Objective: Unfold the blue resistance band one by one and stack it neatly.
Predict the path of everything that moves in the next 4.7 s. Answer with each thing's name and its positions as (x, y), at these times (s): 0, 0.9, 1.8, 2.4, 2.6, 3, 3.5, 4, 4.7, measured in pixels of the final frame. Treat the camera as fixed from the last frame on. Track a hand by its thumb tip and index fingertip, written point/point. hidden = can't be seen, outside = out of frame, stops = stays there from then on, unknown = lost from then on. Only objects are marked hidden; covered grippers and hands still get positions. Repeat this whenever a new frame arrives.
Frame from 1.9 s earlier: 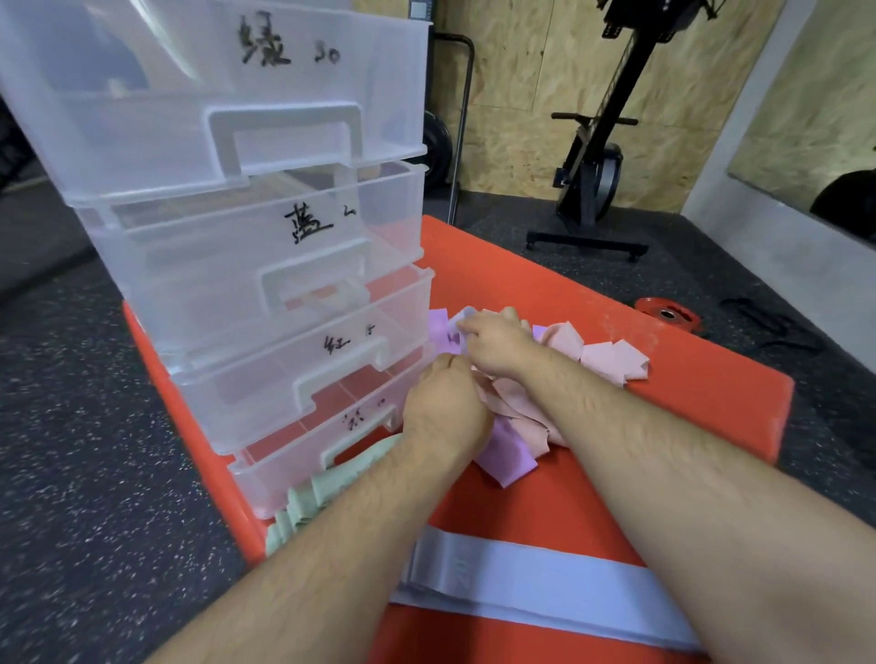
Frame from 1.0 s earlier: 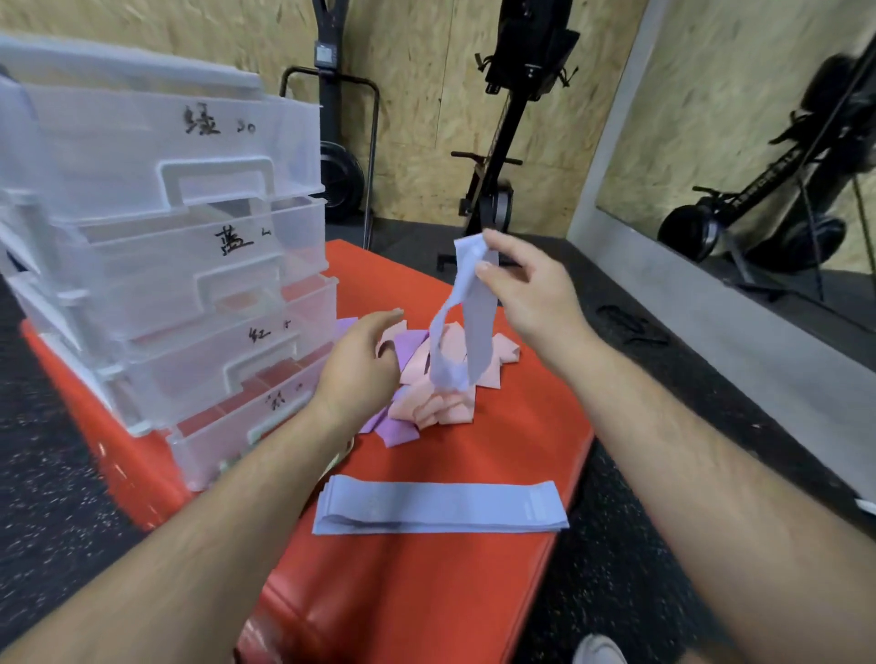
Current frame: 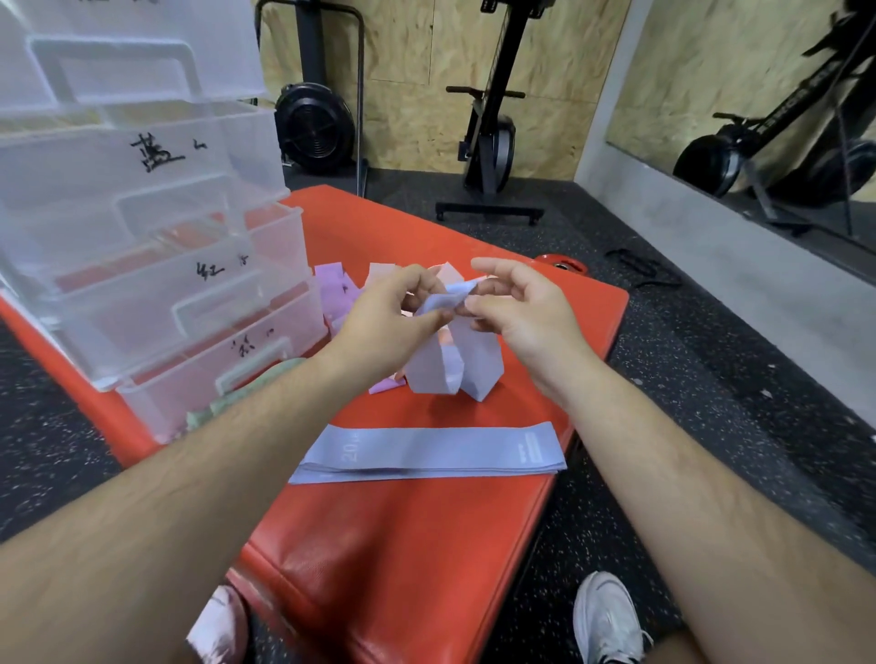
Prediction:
blue resistance band: (456, 342) (456, 342) (431, 364) (399, 334) (401, 340) (399, 348) (404, 343) (423, 367) (437, 447)
left hand: (449, 313)/(444, 303) (442, 284)/(441, 276) (419, 304)/(420, 304) (345, 288)/(340, 294) (322, 292)/(322, 297) (295, 306)/(290, 310) (299, 316)/(295, 321) (314, 340)/(304, 345) (324, 431)/(326, 416)
right hand: (473, 305)/(471, 270) (470, 277)/(457, 286) (423, 328)/(424, 331) (423, 350)/(438, 349) (450, 365)/(461, 360) (486, 352)/(498, 366) (535, 365)/(527, 356) (551, 381)/(544, 366) (559, 432)/(546, 431)

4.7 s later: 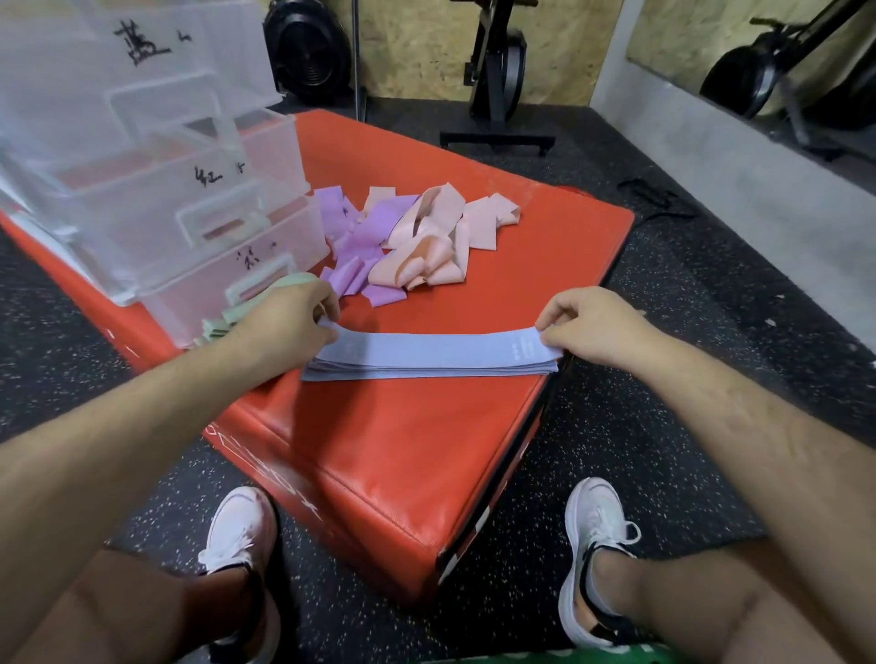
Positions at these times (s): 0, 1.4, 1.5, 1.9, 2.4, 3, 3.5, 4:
blue resistance band: hidden (409, 255) (409, 255) (415, 230) (423, 194) (369, 220) (381, 211) (428, 220)
left hand: (329, 337)/(331, 322) (388, 246)/(388, 245) (390, 242)/(387, 239) (397, 264)/(396, 260) (402, 189)/(398, 199) (359, 116)/(360, 129) (395, 107)/(356, 134) (376, 96)/(368, 160)
right hand: (551, 335)/(539, 334) (438, 253)/(435, 251) (451, 241)/(454, 229) (441, 247)/(433, 224) (436, 240)/(443, 228) (443, 227)/(424, 218) (380, 186)/(386, 169) (411, 183)/(417, 179)

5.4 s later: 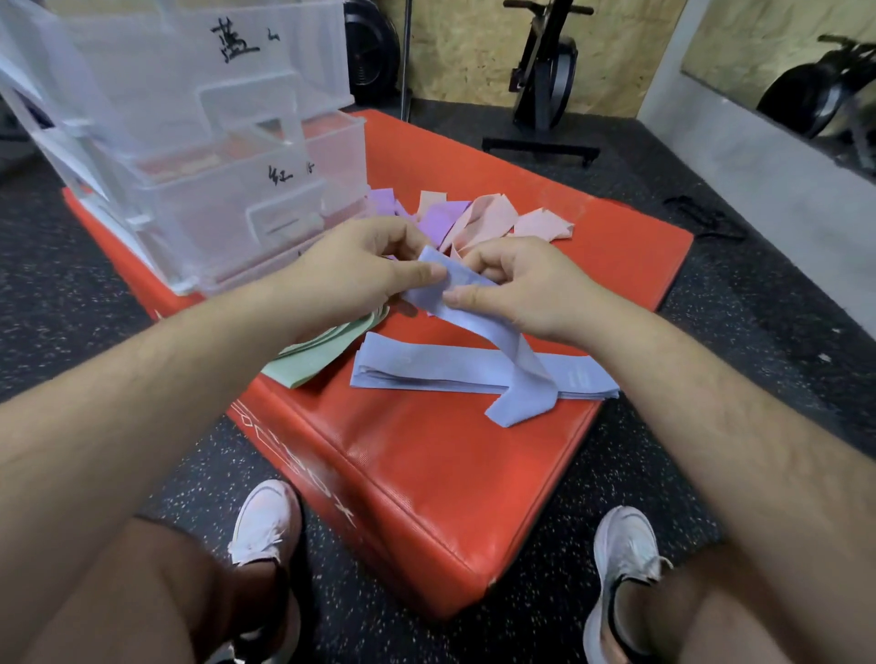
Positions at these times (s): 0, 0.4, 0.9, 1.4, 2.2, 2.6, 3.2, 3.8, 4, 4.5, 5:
blue resistance band: (493, 329) (474, 322) (503, 332) (499, 343) (485, 365) hidden hidden hidden hidden hidden hidden
stack of blue resistance bands: (482, 371) (482, 371) (482, 371) (482, 371) (482, 371) (494, 371) (494, 370) (494, 376) (494, 378) (504, 362) (482, 338)
left hand: (445, 272)/(431, 272) (410, 278)/(391, 286) (388, 301)/(375, 307) (391, 316)/(384, 319) (376, 351)/(382, 346) (472, 392)/(469, 349) (476, 380)/(465, 346) (466, 389)/(462, 359) (473, 393)/(462, 359) (488, 359)/(465, 353) (485, 276)/(467, 281)
right hand: (445, 297)/(468, 300) (479, 329)/(491, 320) (585, 344)/(597, 336) (615, 356)/(616, 333) (593, 371)/(586, 359) (513, 375)/(507, 341) (509, 383)/(514, 356) (508, 390)/(517, 355) (511, 391)/(514, 355) (518, 368)/(528, 357) (495, 311)/(516, 286)

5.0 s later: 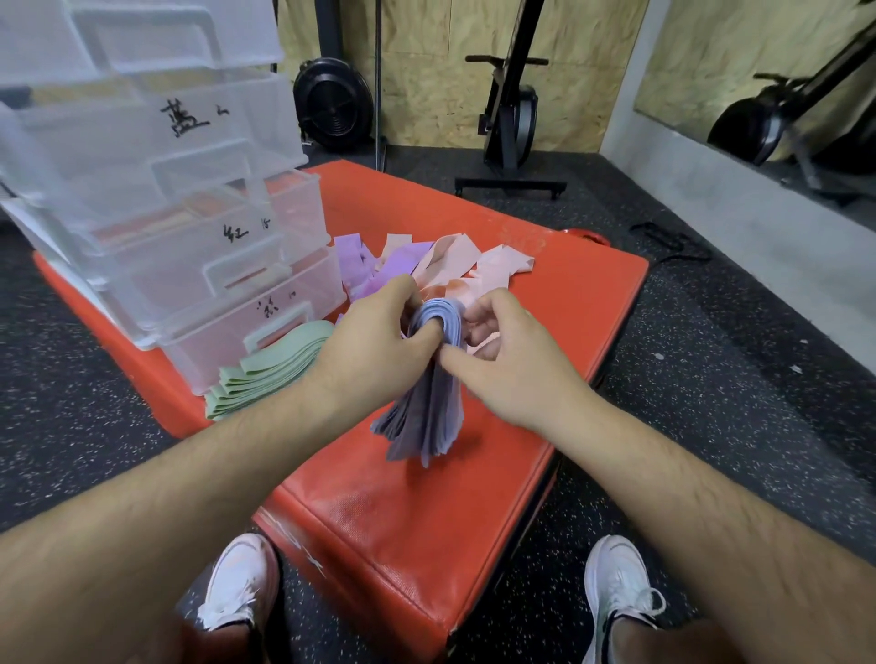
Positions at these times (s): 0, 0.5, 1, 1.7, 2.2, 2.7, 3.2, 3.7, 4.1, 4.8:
stack of blue resistance bands: (431, 376) (447, 347) (455, 311) (400, 404) (349, 394) (343, 390) (318, 420) stops
folded stack of green resistance bands: (271, 367) (271, 367) (271, 367) (271, 367) (271, 367) (271, 367) (288, 366) stops
left hand: (430, 317)/(413, 323) (426, 298)/(427, 301) (477, 282)/(459, 286) (431, 392)/(407, 344) (339, 448)/(347, 384) (360, 422)/(336, 398) (279, 397)/(277, 359) (314, 385)/(281, 351) (299, 390)/(289, 350) (320, 357)/(299, 320)
right hand: (441, 350)/(462, 325) (452, 324)/(451, 277) (456, 280)/(477, 250) (415, 371)/(432, 354) (347, 387)/(378, 362) (349, 384)/(381, 352) (322, 369)/(315, 330) (332, 356)/(327, 342) (329, 354)/(321, 338) (324, 344)/(318, 327)

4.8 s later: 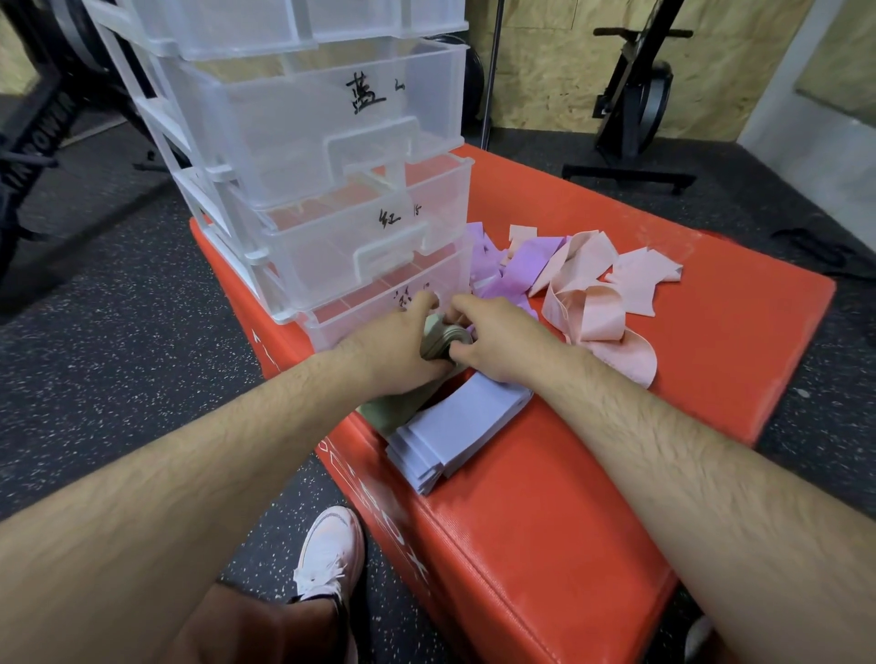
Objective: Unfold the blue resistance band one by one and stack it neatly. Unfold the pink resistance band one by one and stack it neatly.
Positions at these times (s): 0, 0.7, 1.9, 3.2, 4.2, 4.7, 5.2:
stack of blue resistance bands: (458, 430) (458, 430) (458, 430) (458, 430) (440, 419) (653, 420) (653, 420)
pink resistance band: (610, 331) (610, 331) (610, 331) (610, 331) (610, 331) (610, 331) (623, 354)
left hand: (451, 357)/(433, 315) (431, 333)/(433, 296) (428, 376)/(447, 314) (446, 362)/(440, 320) (445, 362)/(443, 323) (502, 345)/(497, 305) (617, 365)/(624, 329)
right hand: (456, 343)/(450, 324) (451, 333)/(447, 320) (466, 344)/(453, 324) (499, 348)/(513, 357) (466, 375)/(491, 361) (503, 346)/(496, 322) (636, 401)/(630, 381)

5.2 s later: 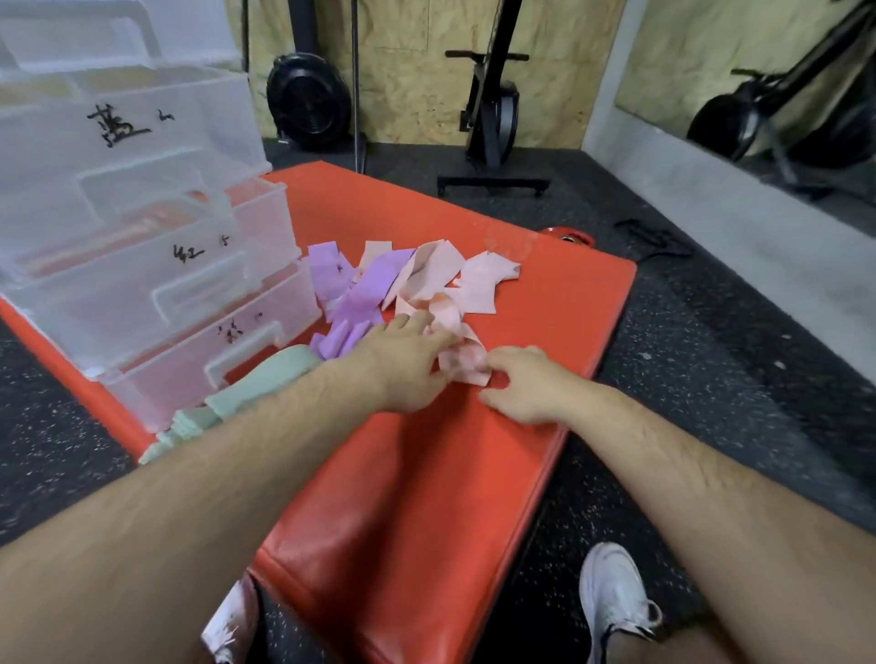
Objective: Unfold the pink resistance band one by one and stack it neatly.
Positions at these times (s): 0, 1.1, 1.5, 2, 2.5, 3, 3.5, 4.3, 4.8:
pink resistance band: (463, 353) (503, 230) (466, 263) (487, 303) (484, 325) (481, 347) (437, 402) (429, 432) (457, 445)
left hand: (451, 365)/(457, 331) (460, 246)/(454, 206) (449, 244)/(450, 187) (462, 265)/(431, 201) (461, 275)/(460, 267) (446, 286)/(457, 272) (404, 331)/(407, 321) (304, 397)/(316, 391) (326, 415)/(344, 414)
right hand: (479, 394)/(477, 376) (555, 235)/(546, 190) (523, 244)/(525, 230) (484, 265)/(479, 245) (485, 262)/(484, 261) (465, 303)/(463, 299) (408, 364)/(417, 365) (552, 430)/(545, 425) (557, 411)/(555, 411)

